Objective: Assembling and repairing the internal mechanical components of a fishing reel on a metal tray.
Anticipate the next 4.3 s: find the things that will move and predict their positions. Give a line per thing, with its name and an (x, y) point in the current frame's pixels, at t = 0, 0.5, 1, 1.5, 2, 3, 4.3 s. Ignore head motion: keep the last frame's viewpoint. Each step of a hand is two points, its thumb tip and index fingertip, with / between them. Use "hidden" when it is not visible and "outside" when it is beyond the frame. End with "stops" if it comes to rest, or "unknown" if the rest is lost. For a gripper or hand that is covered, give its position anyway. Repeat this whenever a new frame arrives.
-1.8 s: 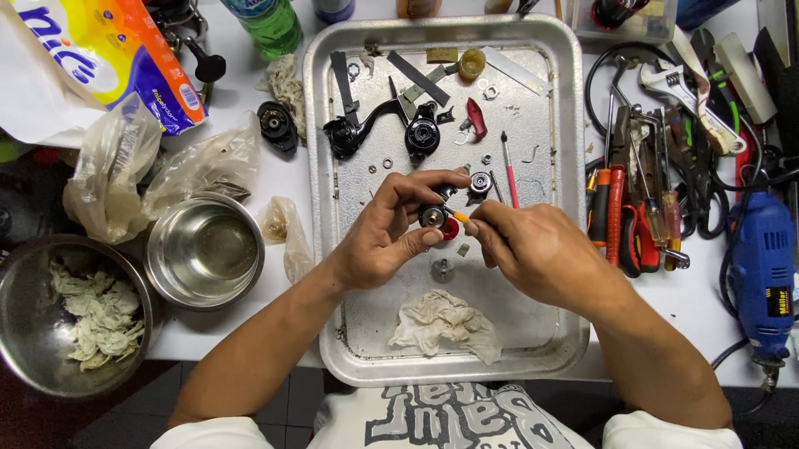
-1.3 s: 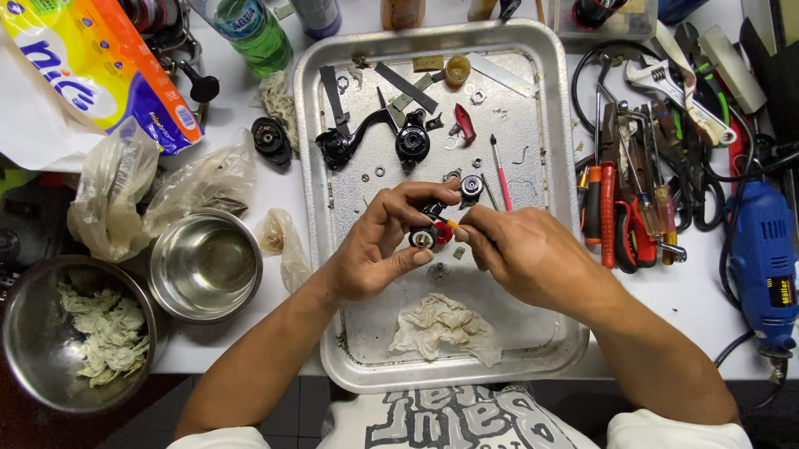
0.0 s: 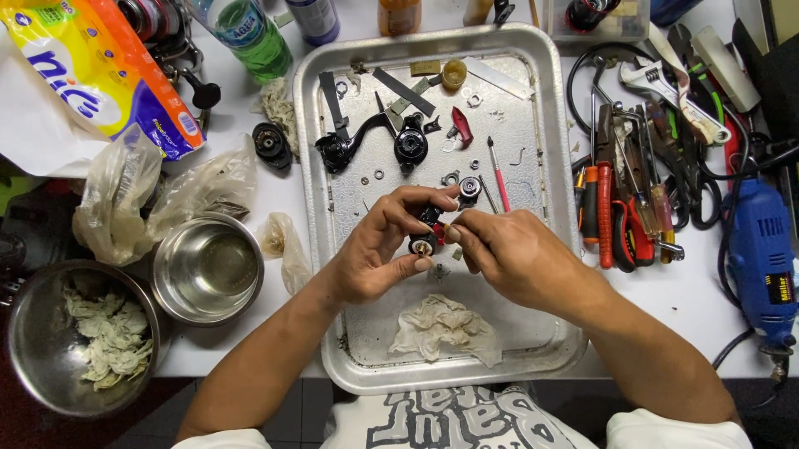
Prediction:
black fishing reel body: (426, 234) (426, 237) (424, 238) (424, 242) (424, 236) (413, 240) (415, 259)
yellow screwdriver: (448, 229) (453, 232) (454, 234) (451, 232) (450, 233) (484, 337) (484, 337)
left hand: (427, 262)/(423, 230) (431, 264)/(425, 235) (429, 263)/(423, 234) (431, 266)/(423, 241) (433, 259)/(424, 230) (405, 204)/(428, 207) (407, 204)/(451, 214)
right hand: (456, 231)/(461, 251) (458, 238)/(464, 251) (453, 247)/(464, 247) (457, 243)/(459, 248) (448, 241)/(458, 254) (454, 272)/(460, 260) (450, 241)/(441, 241)

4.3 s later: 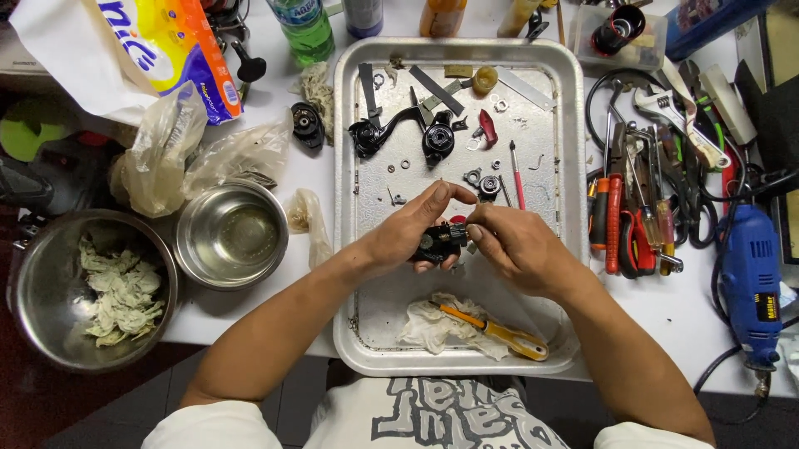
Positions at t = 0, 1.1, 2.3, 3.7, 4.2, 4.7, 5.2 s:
black fishing reel body: (439, 242) (448, 243) (449, 227) stops
left hand: (444, 184)/(478, 203) (447, 197)/(483, 191) (474, 228)/(471, 217) (476, 233)/(476, 225) stops
right hand: (474, 228)/(464, 229) (459, 253)/(455, 222) (485, 223)/(479, 202) (487, 222)/(480, 217) (493, 222)/(480, 218) (496, 222)/(481, 231) (494, 219)/(486, 246)

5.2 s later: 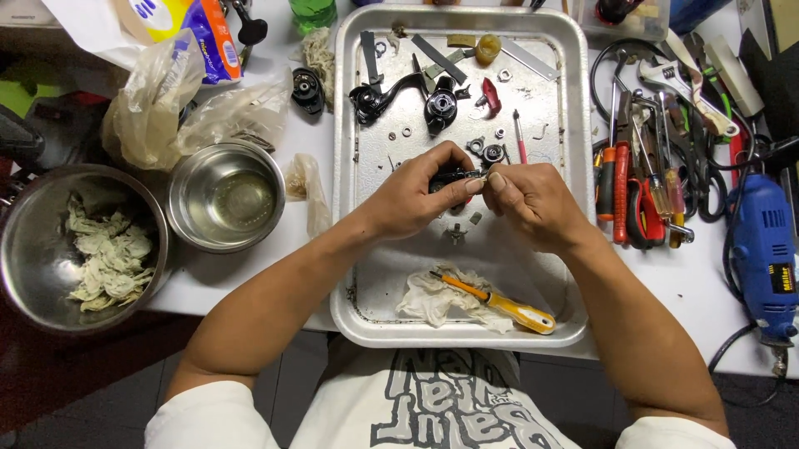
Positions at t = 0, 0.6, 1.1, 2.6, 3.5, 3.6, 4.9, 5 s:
black fishing reel body: (452, 182) (451, 183) (452, 184) (448, 180) (439, 178) (433, 170) (451, 192) (450, 186)
crumpled stained white tissue: (449, 299) (449, 299) (449, 299) (443, 301) (514, 187) (488, 169) (511, 171) (533, 164)
left hand: (476, 187)/(475, 180) (481, 192)/(478, 183) (480, 191)/(476, 182) (453, 156)/(449, 148) (432, 152)/(442, 161) (427, 143)/(436, 151) (451, 170)/(464, 164) (451, 156)/(471, 147)
right hand: (498, 174)/(490, 207) (496, 172)/(489, 193) (495, 170)/(495, 206) (452, 311)/(460, 309) (535, 179)/(542, 170) (488, 185)/(484, 169) (511, 166)/(506, 154) (532, 155)/(527, 143)

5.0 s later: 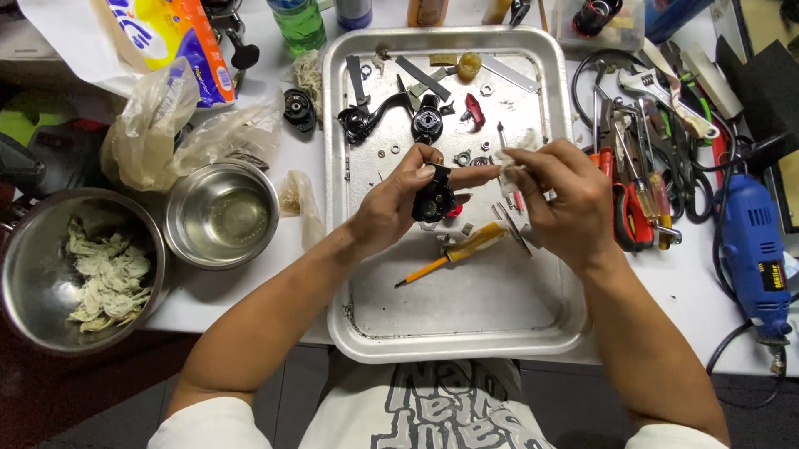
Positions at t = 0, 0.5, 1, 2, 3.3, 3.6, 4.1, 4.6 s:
black fishing reel body: (433, 196) (431, 158) (431, 173) (418, 160) (433, 171) (435, 172) (452, 190) (456, 202)
yellow screwdriver: (452, 256) (452, 256) (450, 256) (449, 269) stops
crumpled stained white tissue: (516, 172) (455, 311) (465, 310) stops
silver drive gear with axle: (446, 242) (446, 242) (446, 242) (446, 242) (444, 244) (445, 245) (474, 200) (476, 194)
left hand: (432, 168)/(453, 159) (428, 145)/(439, 135) (432, 144)/(433, 144) (407, 133)/(428, 132) (431, 145)/(447, 141) (433, 144)/(449, 141) (452, 163)/(462, 164) (459, 175)/(464, 183)
right hand: (513, 164)/(507, 153) (443, 318)/(449, 305) (474, 257)/(472, 237) (466, 257)/(474, 251) (456, 248)/(452, 233) (455, 252)/(454, 236) (479, 209)/(482, 189) (481, 201)/(483, 184)

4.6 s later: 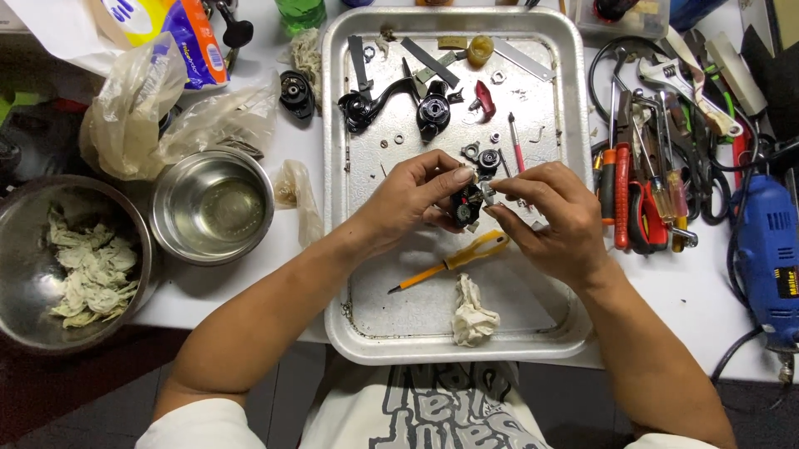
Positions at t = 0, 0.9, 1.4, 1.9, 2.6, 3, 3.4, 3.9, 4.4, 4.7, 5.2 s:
black fishing reel body: (464, 201) (408, 140) (413, 144) (413, 145) (450, 154) (453, 153) (351, 97) (339, 98) (345, 102) (390, 136) (436, 173)
silver drive gear with axle: (487, 193) (455, 236) (449, 241) (439, 233) stops
small metal part with wire spring: hidden hidden hidden hidden hidden hidden (382, 180) (380, 177) (390, 179) (423, 191) (438, 189)
left hand: (470, 173)/(473, 181) (389, 108)/(412, 101) (400, 112)/(424, 105) (399, 112)/(425, 102) (429, 134)/(440, 118) (428, 138)/(434, 122) (320, 76)/(331, 61) (309, 71)/(323, 57) (319, 73)/(338, 65) (380, 97)/(401, 97) (435, 141)/(445, 146)
right hand: (492, 201)/(495, 183) (457, 247)/(456, 227) (461, 254)/(455, 238) (474, 341)/(474, 324) (466, 192)/(460, 160) (475, 180)/(463, 168) (452, 160)/(453, 154) (402, 186)/(396, 169) (402, 181)/(401, 173) (438, 195)/(442, 179) (448, 193)/(449, 175)

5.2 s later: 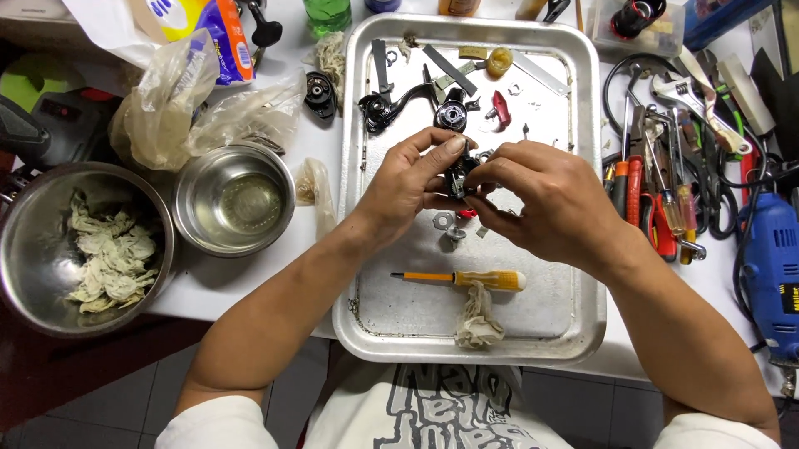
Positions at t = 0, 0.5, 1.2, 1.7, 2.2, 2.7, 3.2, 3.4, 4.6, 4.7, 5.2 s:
black fishing reel body: (458, 175) (461, 176) (466, 169) (467, 165) (473, 168) (475, 168) (469, 165) (465, 159) (465, 173) (467, 175) (476, 181)
crumpled stained white tissue: (478, 319) (478, 319) (478, 319) (478, 319) (478, 319) (478, 319) (478, 319) (482, 322) (459, 322) stops
left hand: (460, 144)/(469, 149) (462, 147)/(468, 151) (461, 185)/(479, 136) (475, 195)/(481, 133) (474, 194)/(484, 135) (475, 189)/(486, 137) (464, 174)/(476, 131) (461, 157)/(472, 121) (462, 155)/(477, 137) (463, 157)/(479, 139) (463, 196)/(489, 149)
right hand: (470, 195)/(472, 177) (472, 196)/(475, 180) (476, 189)/(479, 175) (476, 190)/(479, 172) (493, 188)/(510, 168) (485, 193)/(508, 176) (498, 258)/(501, 230) (488, 334)/(477, 309) (522, 171)/(528, 166) (517, 169)/(527, 165) (530, 169)/(542, 168)

